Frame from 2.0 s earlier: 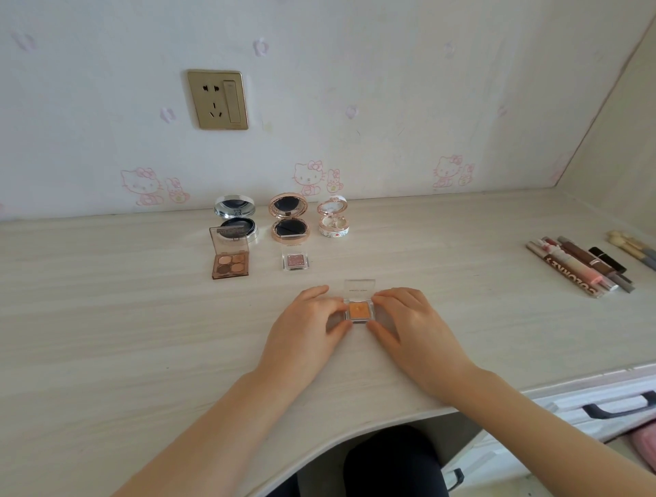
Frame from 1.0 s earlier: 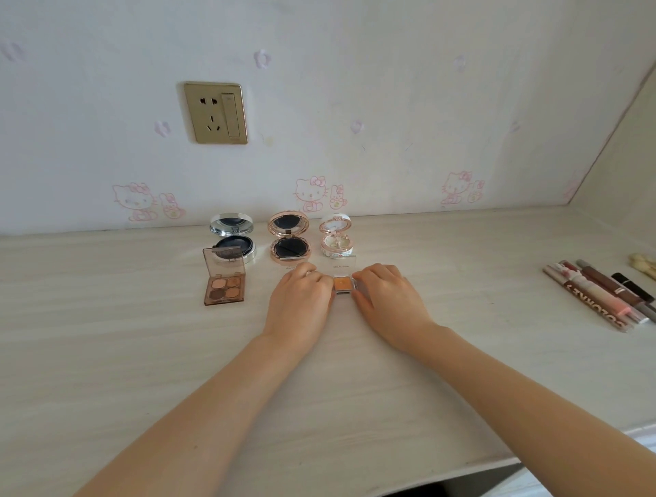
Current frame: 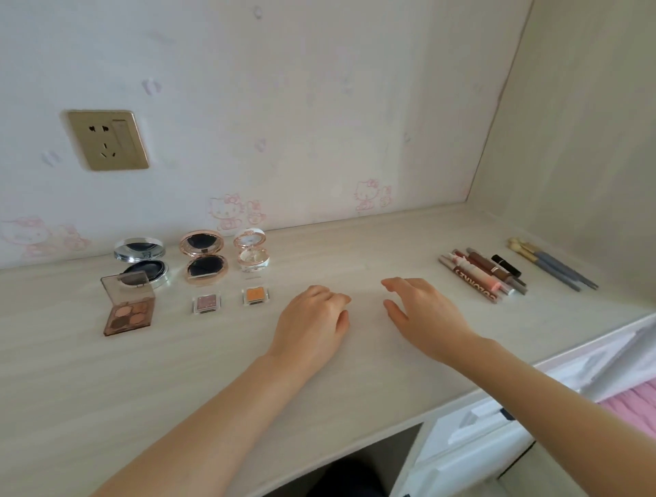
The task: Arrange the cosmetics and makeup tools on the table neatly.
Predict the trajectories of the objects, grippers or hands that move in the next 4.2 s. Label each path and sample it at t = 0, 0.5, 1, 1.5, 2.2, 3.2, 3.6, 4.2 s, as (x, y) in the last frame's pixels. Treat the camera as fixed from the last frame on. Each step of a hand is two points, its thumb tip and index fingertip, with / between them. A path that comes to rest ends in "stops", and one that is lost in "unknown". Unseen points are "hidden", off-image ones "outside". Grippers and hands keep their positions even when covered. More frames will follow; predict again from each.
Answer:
brown and rose-gold lipstick: (477, 256) (477, 256) (477, 256) (482, 257) (455, 271) (281, 290) (237, 318) (215, 363)
brown lipstick cap: (496, 270) (496, 270) (496, 270) (502, 267) (482, 275) (298, 318) (264, 324) (240, 354)
left hand: (344, 303)/(349, 289) (445, 284)/(446, 285) (478, 249)/(470, 248) (481, 250)/(472, 247) (473, 278)/(481, 268) (291, 303)/(283, 296) (232, 322)/(230, 315) (217, 372)/(219, 351)
right hand: (387, 294)/(383, 274) (495, 291)/(488, 280) (512, 274)/(505, 260) (516, 269)/(508, 261) (501, 266)/(486, 255) (297, 328)/(300, 313) (271, 329)/(266, 322) (233, 356)/(225, 352)

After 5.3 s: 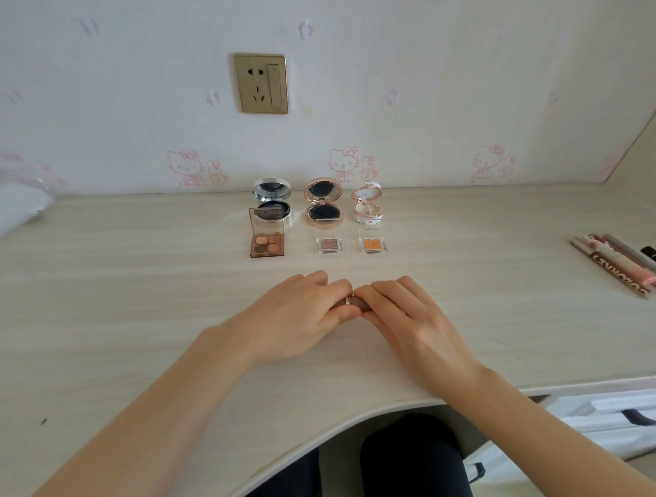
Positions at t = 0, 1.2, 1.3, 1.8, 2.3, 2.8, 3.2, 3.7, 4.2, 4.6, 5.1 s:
brown and rose-gold lipstick: (342, 301) (336, 309) (329, 292) (326, 270) (355, 252) (423, 240) (444, 208) (423, 202) (407, 200) stops
brown lipstick cap: (359, 302) (355, 308) (378, 290) (392, 281) (434, 275) (488, 252) (492, 220) (442, 209) (424, 208) (416, 203) (416, 202)
left hand: (359, 304)/(340, 312) (348, 305)/(336, 325) (334, 294)/(325, 311) (316, 271)/(326, 280) (351, 256)/(357, 267) (427, 232)/(423, 239) (451, 205)/(443, 209) (422, 204)/(419, 205) (407, 204)/(402, 202) (399, 201)/(397, 199) (401, 203)/(401, 203)
right hand: (364, 303)/(359, 293) (360, 308)/(347, 300) (377, 295)/(366, 291) (389, 287)/(382, 263) (423, 287)/(425, 267) (484, 249)/(474, 253) (490, 218)/(493, 215) (442, 217)/(441, 204) (422, 217)/(423, 205) (415, 212)/(415, 205) (419, 211)/(424, 198)

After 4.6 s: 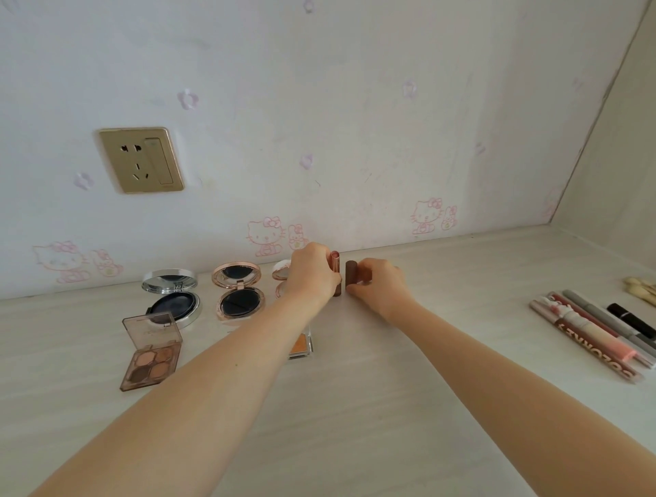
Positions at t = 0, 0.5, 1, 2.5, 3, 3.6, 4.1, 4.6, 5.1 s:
black lipstick with gold band: (618, 310) (618, 310) (618, 310) (621, 312) (623, 303) (547, 285) (376, 349) (254, 423) (256, 434)
black lipstick cap: (642, 327) (642, 327) (642, 327) (641, 328) (645, 312) (581, 291) (405, 357) (282, 423) (277, 430)
left hand: (330, 277)/(329, 275) (333, 279)/(333, 279) (324, 269)/(323, 254) (597, 305)/(599, 289) (615, 303)/(615, 289) (552, 291)/(552, 282) (373, 359)/(376, 342) (257, 443)/(256, 420) (267, 444)/(261, 416)
right hand: (352, 287)/(352, 278) (356, 285)/(361, 268) (376, 289)/(379, 271) (654, 320)/(646, 329) outside/(652, 309) (606, 286)/(576, 286) (428, 352)/(405, 352) (299, 422)/(278, 403) (280, 438)/(270, 415)

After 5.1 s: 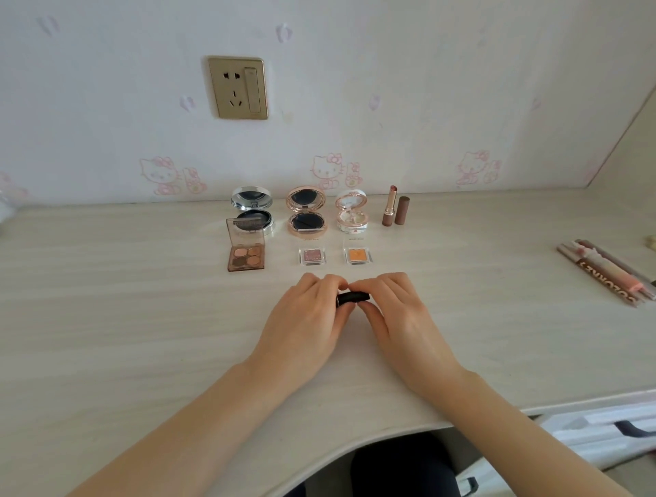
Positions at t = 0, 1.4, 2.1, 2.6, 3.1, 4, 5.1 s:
black lipstick with gold band: (340, 299) (313, 286) (401, 252) (414, 220) (396, 221) stops
black lipstick cap: (358, 296) (375, 285) (448, 255) (435, 232) (411, 226) (406, 223) (406, 223)
left hand: (352, 303)/(345, 287) (323, 285)/(318, 280) (403, 256)/(404, 253) (409, 216)/(409, 220) (385, 220)/(390, 223) (386, 228)/(392, 219) (414, 247)/(432, 242)
right hand: (364, 297)/(352, 287) (376, 295)/(375, 279) (443, 260)/(446, 240) (431, 237)/(433, 231) (412, 231)/(411, 227) (406, 228)/(412, 220) (470, 246)/(469, 236)

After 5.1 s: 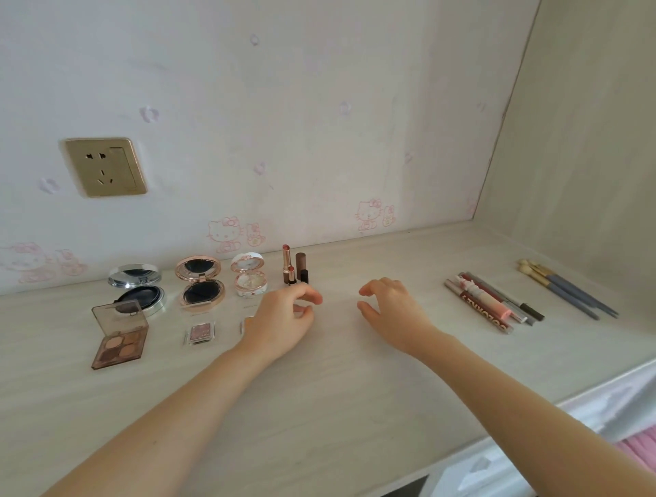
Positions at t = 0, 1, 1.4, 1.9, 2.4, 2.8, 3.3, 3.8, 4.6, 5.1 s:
pink lip gloss with white bunny cap: (486, 299) (486, 298) (488, 297) (488, 287) (440, 286) (370, 306) (279, 329) (241, 351) (240, 364) (242, 358)
left hand: (305, 307)/(322, 300) (464, 280)/(455, 266) (467, 273)/(461, 261) (461, 277)/(452, 261) (432, 277)/(409, 254) (379, 312)/(367, 295) (280, 343)/(284, 328) (235, 376)/(236, 362) (239, 385)/(236, 376) (238, 380)/(241, 367)
right hand: (360, 297)/(361, 286) (501, 300)/(505, 303) (498, 302)/(509, 305) (503, 295)/(508, 295) (449, 309)/(458, 299) (373, 337)/(391, 332) (273, 370)/(289, 373) (230, 350)/(248, 346) (239, 356)/(247, 340) (242, 355)/(254, 326)

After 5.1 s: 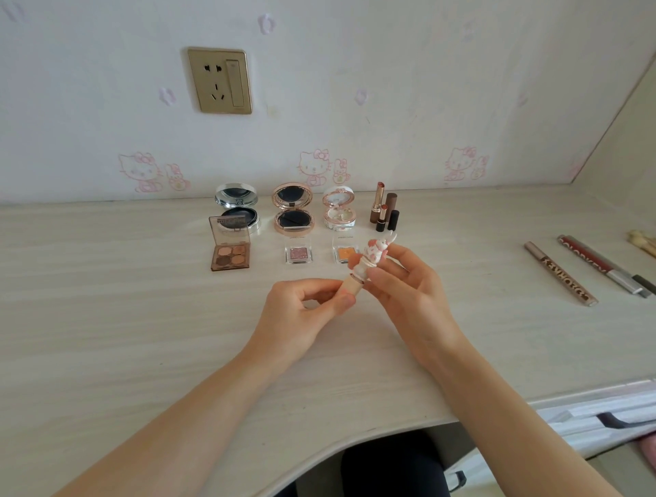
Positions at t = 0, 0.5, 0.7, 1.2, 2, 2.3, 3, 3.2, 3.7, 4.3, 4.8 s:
pink lip gloss with white bunny cap: (358, 277) (359, 281) (361, 280) (358, 278) (367, 279) (368, 282) (409, 264) (405, 263) (382, 260) stops
left hand: (353, 295)/(356, 284) (354, 299)/(358, 288) (354, 298)/(358, 289) (351, 295)/(357, 286) (357, 298)/(361, 291) (358, 304)/(360, 295) (424, 298)/(425, 279) (412, 294)/(423, 276) (392, 284)/(400, 269) (396, 282)/(403, 264) (397, 283)/(403, 261)
right hand: (363, 272)/(367, 249) (362, 273)/(362, 262) (364, 271)/(368, 255) (365, 275)/(366, 262) (374, 263)/(385, 255) (379, 260)/(386, 249) (404, 233)/(401, 239) (396, 237)/(401, 241) (372, 239)/(375, 242) (368, 239)/(374, 244) (418, 247)/(419, 250)

